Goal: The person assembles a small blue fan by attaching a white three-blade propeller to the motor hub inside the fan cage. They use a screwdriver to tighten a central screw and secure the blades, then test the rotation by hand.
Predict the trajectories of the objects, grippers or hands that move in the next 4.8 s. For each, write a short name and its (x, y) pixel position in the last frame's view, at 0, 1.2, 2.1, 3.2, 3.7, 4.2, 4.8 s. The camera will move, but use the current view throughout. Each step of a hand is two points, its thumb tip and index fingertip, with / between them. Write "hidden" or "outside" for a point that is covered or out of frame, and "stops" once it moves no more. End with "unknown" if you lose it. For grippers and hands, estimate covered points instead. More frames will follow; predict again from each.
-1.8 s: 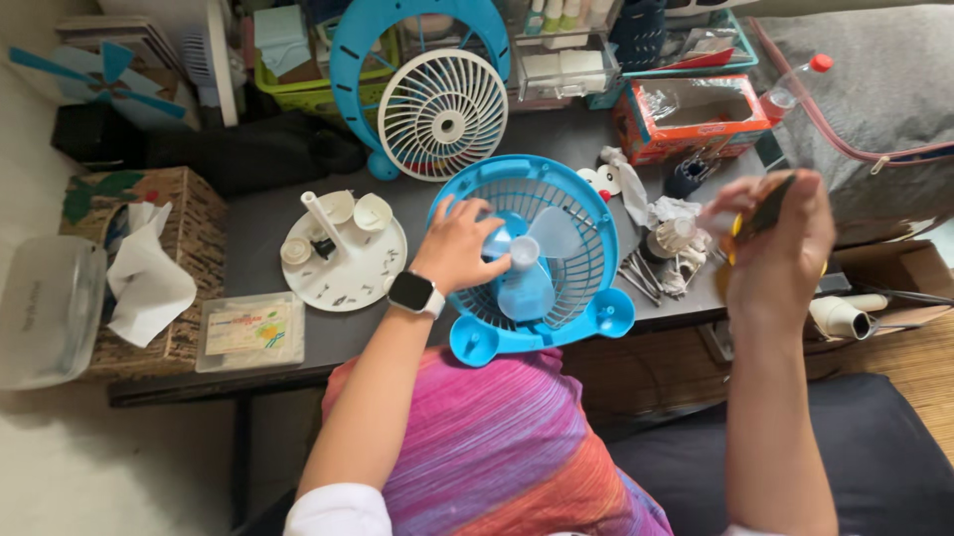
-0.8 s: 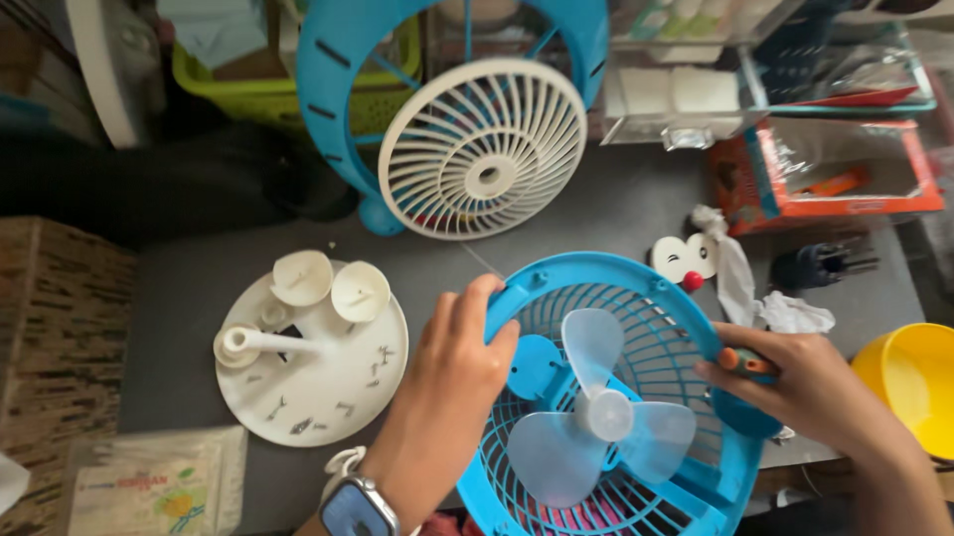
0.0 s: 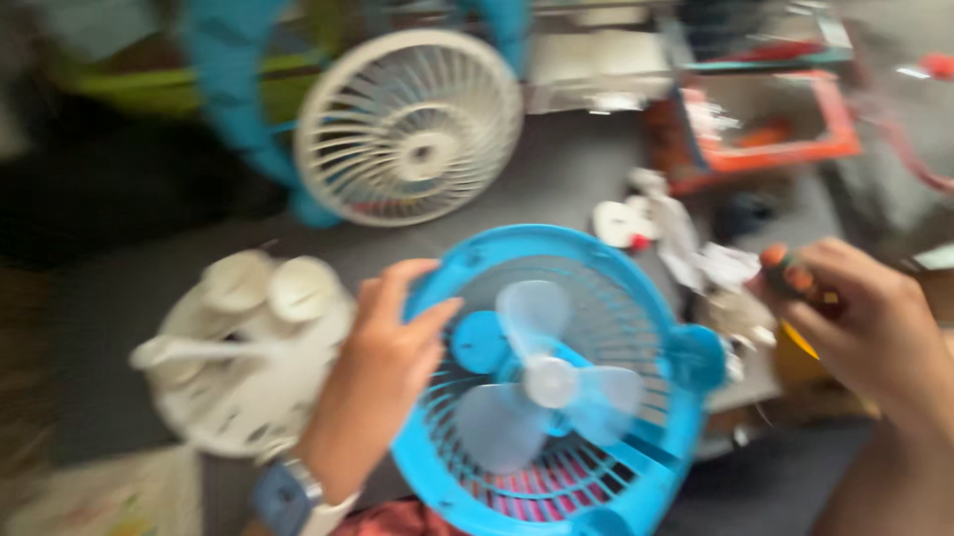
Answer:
translucent three-blade propeller: (549, 383) (528, 391) stops
orange and dark green screwdriver: (794, 278) (673, 279) (740, 318) (733, 354) (731, 353) (722, 351) (720, 325)
left hand: (436, 344)/(456, 302) (253, 357)/(250, 343) (295, 353)/(302, 351) (483, 334)/(486, 337) (489, 324)/(495, 324) (496, 313)/(502, 310) (504, 313)/(505, 308)
right hand: (759, 297)/(774, 288) (632, 285)/(645, 272) (679, 320)/(692, 309) (680, 355)/(691, 345) (678, 353)/(686, 336) (669, 356)/(682, 340) (671, 330)/(697, 315)

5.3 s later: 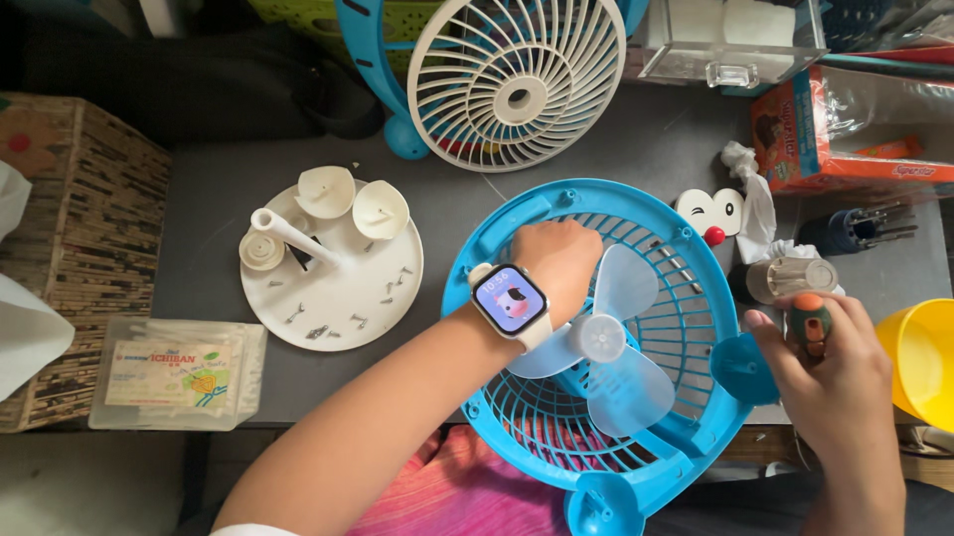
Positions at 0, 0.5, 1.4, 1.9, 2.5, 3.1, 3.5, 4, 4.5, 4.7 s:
blue fan cage housing: (593, 335) (593, 335) (593, 335) (601, 346) (594, 345) (594, 347) (625, 350) (608, 348) stops
translucent three-blade propeller: (599, 338) (599, 338) (599, 338) (608, 353) (605, 356) (613, 352) (663, 352) (592, 349) (573, 351) (607, 332)
orange and dark green screwdriver: (808, 323) (821, 318) (622, 283) (623, 287) (634, 283) (756, 290) outside (905, 488) (873, 469) (843, 437)
left hand: (568, 270)/(574, 268) (571, 263)/(571, 262) (555, 291)/(563, 293) (577, 298)/(583, 291) (555, 308)/(557, 303) (570, 308)/(554, 305) (654, 409)/(704, 355) (632, 389)/(710, 399) (622, 386)/(695, 398) (621, 399)/(715, 394)
right hand: (752, 321)/(783, 308) (780, 317)/(792, 306) (606, 303)/(618, 252) (612, 316)/(618, 267) (616, 305)/(628, 259) (720, 302)/(752, 262) outside (854, 479)/(864, 455) (819, 467)/(832, 433) (828, 452)/(825, 388)

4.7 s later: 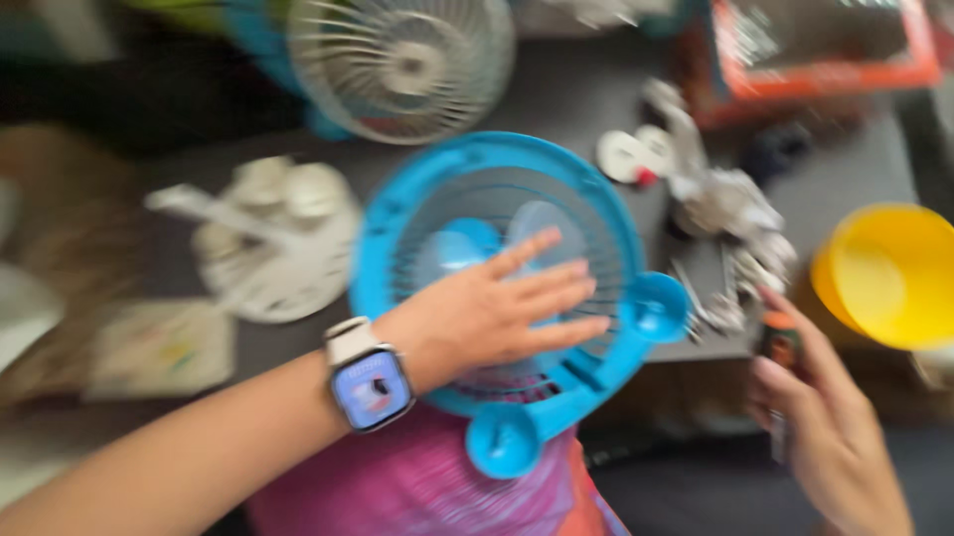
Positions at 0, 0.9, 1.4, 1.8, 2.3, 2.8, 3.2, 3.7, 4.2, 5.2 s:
blue fan cage housing: (499, 280) (499, 280) (499, 280) (499, 280) (514, 278) (518, 284) (516, 285) (513, 284) (520, 275) (492, 292)
translucent three-blade propeller: (514, 268) (528, 263) (528, 263) (528, 263) (530, 278) (540, 285) (539, 284) (538, 283) (541, 280) (509, 279)
orange and dark green screwdriver: (778, 357) (758, 400) (674, 355) (667, 308) (586, 312) (594, 341) (593, 348) (603, 344) (703, 325) hidden
left hand: (521, 325)/(600, 310) (322, 243)/(328, 247) (562, 392)/(606, 360) (594, 357)/(623, 296) (507, 352)/(539, 321) (495, 381)/(545, 295) (496, 384)/(547, 295) (495, 383)/(546, 296) (499, 375)/(547, 289) (330, 232)/(331, 235)
right hand: (763, 373)/(762, 312) (715, 399)/(726, 393) (614, 359)/(616, 339) (620, 334)/(633, 321) (581, 335)/(583, 311) (606, 351)/(594, 325) (602, 355)/(588, 335) (612, 355)/(590, 324) (675, 329)/(660, 292) (470, 439)/(454, 426)

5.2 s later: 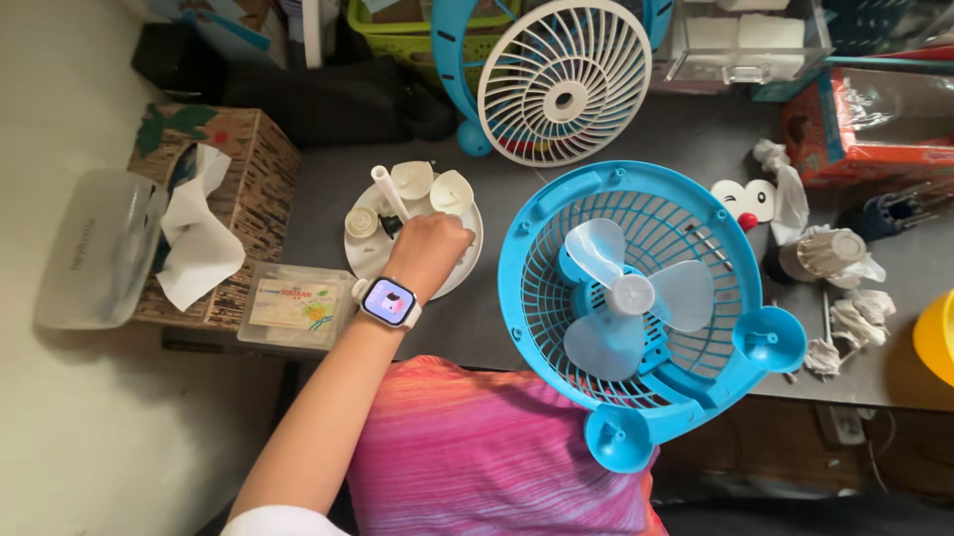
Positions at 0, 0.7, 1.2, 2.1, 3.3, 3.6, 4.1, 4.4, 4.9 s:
translucent three-blade propeller: (630, 293) (630, 293) (630, 293) (630, 293) (643, 309) (639, 307) (637, 301) stops
orange and dark green screwdriver: hidden hidden (837, 494) (758, 404) (676, 369) (896, 349) (766, 368) (737, 364) (699, 350)
left hand: (453, 248)/(453, 251) (462, 241)/(468, 243) (629, 371)/(639, 342) (697, 351)/(696, 324) (603, 268)/(593, 251) (632, 308)/(649, 275) (646, 319)/(664, 297) stops
right hand: (567, 447)/(553, 432) (782, 418)/(781, 398) (772, 450)/(787, 423) (719, 399)/(724, 378) (672, 381)/(687, 369) (828, 341)/(814, 309) (756, 386)/(766, 351) (725, 384)/(731, 344) (714, 393)/(696, 354)

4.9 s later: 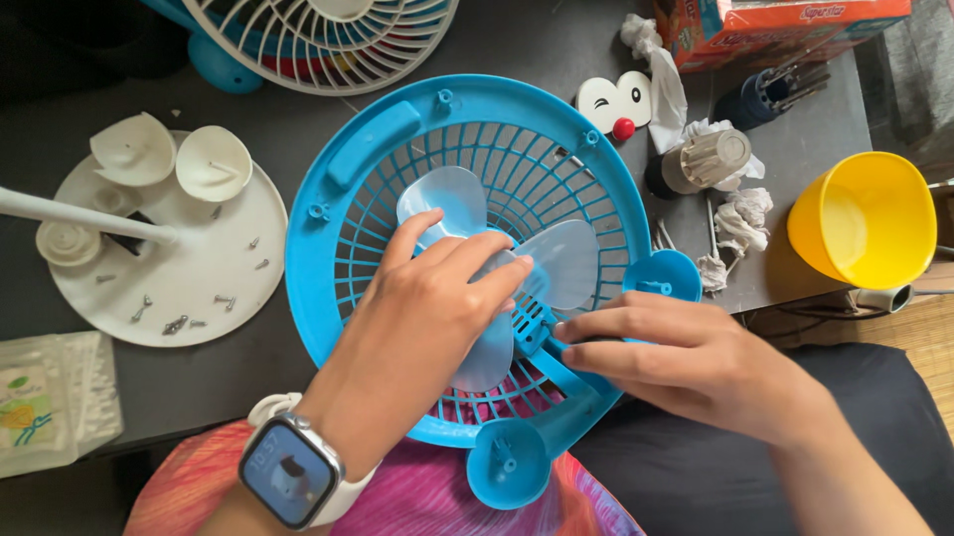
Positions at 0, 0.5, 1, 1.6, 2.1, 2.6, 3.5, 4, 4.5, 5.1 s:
orange and dark green screwdriver: (574, 332) (615, 334) (601, 349) (597, 363) (583, 361) (603, 374) (605, 372) (594, 342) (597, 342) (599, 375)
left hand: (506, 305)/(524, 263) (508, 305)/(526, 264) (520, 318)/(541, 277) (582, 343)/(600, 300) (587, 355)/(595, 329) (590, 365)/(605, 331) (589, 364)/(589, 335) (590, 355)/(588, 328) (596, 360)/(598, 329) (589, 363)/(590, 332)
right hand: (598, 380)/(571, 347) (584, 333)/(601, 307) (600, 375)/(598, 334) (647, 406)/(641, 348) (639, 419)/(640, 367) (660, 425)/(638, 370) (683, 427)/(615, 362) (596, 351)/(643, 361) (674, 392)/(617, 332) (646, 431)/(617, 359)

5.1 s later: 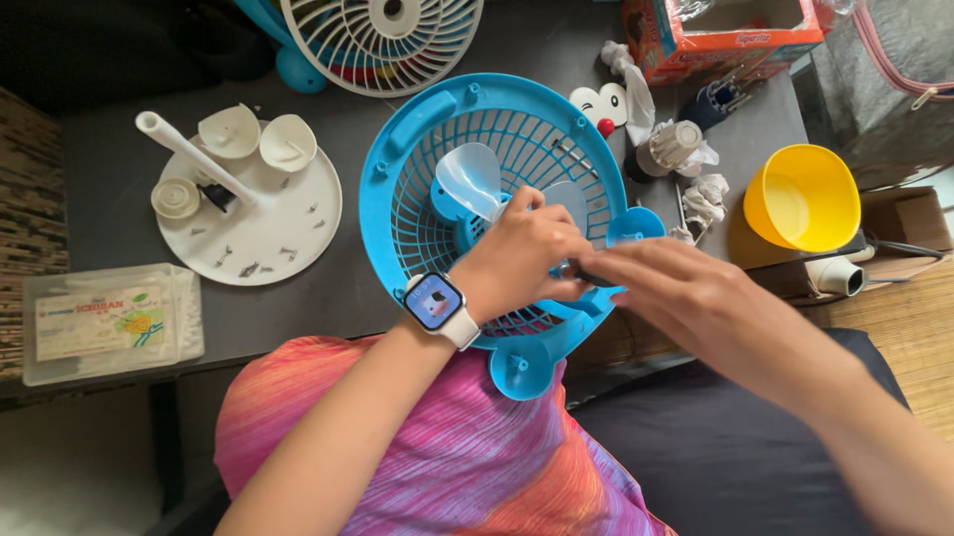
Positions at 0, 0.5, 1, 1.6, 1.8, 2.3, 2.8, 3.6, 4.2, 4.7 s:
orange and dark green screwdriver: (589, 271) (585, 270) (586, 277) (593, 273) (591, 274) (612, 259) (590, 276) (565, 280) (571, 274) (584, 275)
left hand: (585, 292)/(585, 268) (582, 287)/(583, 263) (580, 294)/(585, 265) (581, 287)/(583, 263) (580, 286)/(583, 263) (568, 272)/(582, 244) (551, 263)/(563, 250) (553, 270)/(563, 256) (566, 291)/(567, 274) (563, 292)/(560, 275)
right hand: (624, 310)/(601, 257) (590, 272)/(629, 279) (642, 307)/(594, 255) (583, 269)/(628, 278) (614, 308)/(599, 268) (620, 273)/(631, 243) (600, 299)/(595, 254) (602, 320)/(563, 281) (602, 318)/(574, 272) (588, 302)/(606, 275)

